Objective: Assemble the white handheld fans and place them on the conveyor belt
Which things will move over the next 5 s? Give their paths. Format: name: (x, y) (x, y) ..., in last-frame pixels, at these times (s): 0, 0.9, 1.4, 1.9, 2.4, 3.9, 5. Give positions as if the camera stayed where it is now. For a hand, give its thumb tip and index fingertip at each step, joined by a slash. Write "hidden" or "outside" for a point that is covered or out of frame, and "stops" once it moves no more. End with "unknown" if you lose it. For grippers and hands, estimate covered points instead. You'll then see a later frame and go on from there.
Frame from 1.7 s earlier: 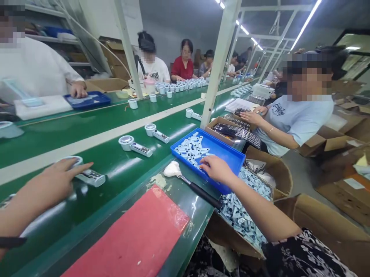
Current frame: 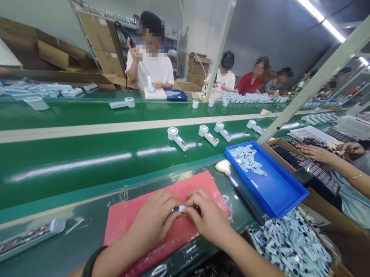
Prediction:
white handheld fan: (176, 209) (178, 210) (183, 169) (187, 138) stops
white handheld fan: (29, 239) (29, 239) (29, 239) (29, 239) (118, 209) (196, 215) (167, 140)
small pale blue cover plate: hidden hidden (249, 178) (207, 199) (209, 193) (194, 211) hidden
small pale blue cover plate: hidden hidden hidden (266, 196) (266, 196) (266, 196) (259, 191)
left hand: (178, 207)/(180, 210) (168, 218)/(176, 212) unknown
right hand: (188, 208)/(186, 209) (213, 211)/(210, 194) (253, 181)/(253, 180) (211, 202)/(207, 200) (213, 196)/(209, 195) (196, 215)/(191, 202) (260, 191)/(259, 191)

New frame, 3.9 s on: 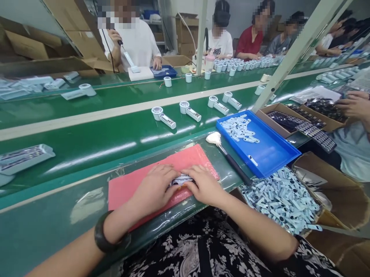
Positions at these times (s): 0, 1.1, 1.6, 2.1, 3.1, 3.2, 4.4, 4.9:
white handheld fan: (178, 181) (148, 113) (182, 110) stops
white handheld fan: (23, 158) (23, 158) (17, 149) (113, 155) (175, 173) (176, 175) (166, 134) (155, 115)
small pale blue cover plate: (253, 161) (249, 158) (198, 165) (193, 162) (182, 174) (183, 176) hidden hidden
left hand: (180, 185)/(182, 179) (140, 124)/(147, 115) (37, 153)/(23, 145) (110, 159)/(112, 154) (182, 175)/(183, 176) (182, 179)/(183, 179) (157, 135)/(160, 134) unknown
right hand: (184, 183)/(180, 172) (249, 158)/(249, 159) (198, 168)/(196, 166) (197, 165)/(196, 164) (187, 174)/(187, 173) (186, 178)/(186, 172) (231, 150)/(228, 144) (237, 140)/(238, 140)

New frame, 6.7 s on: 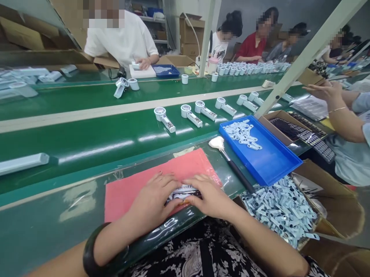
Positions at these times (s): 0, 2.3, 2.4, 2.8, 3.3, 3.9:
white handheld fan: (180, 193) (144, 117) stops
white handheld fan: (21, 164) hidden hidden (162, 184) (159, 180) (169, 185)
small pale blue cover plate: hidden (198, 174) (201, 175) (205, 169) (168, 177) (171, 186)
right hand: (185, 196)/(181, 182) (199, 173)/(197, 172) (202, 177)/(201, 177) (209, 173)/(207, 171) (172, 179)/(173, 179) (170, 190)/(168, 181)

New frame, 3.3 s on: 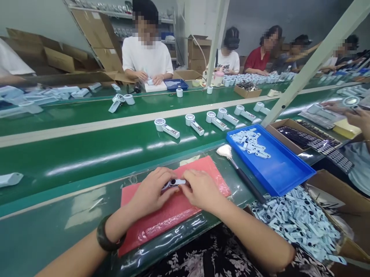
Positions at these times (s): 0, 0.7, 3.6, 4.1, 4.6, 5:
white handheld fan: (172, 184) (181, 188) hidden hidden (174, 126) (174, 126)
white handheld fan: (9, 180) hidden hidden hidden (182, 178) (174, 178)
small pale blue cover plate: (178, 182) (180, 191) hidden hidden hidden hidden
small pale blue cover plate: hidden hidden hidden hidden (205, 169) (184, 175)
left hand: (177, 187)/(177, 179) (175, 194)/(179, 192) unknown
right hand: (182, 185)/(183, 184) (180, 195)/(177, 187) (197, 174)/(202, 168) (197, 174)/(203, 170) (208, 171)/(206, 168) (189, 174)/(187, 173)

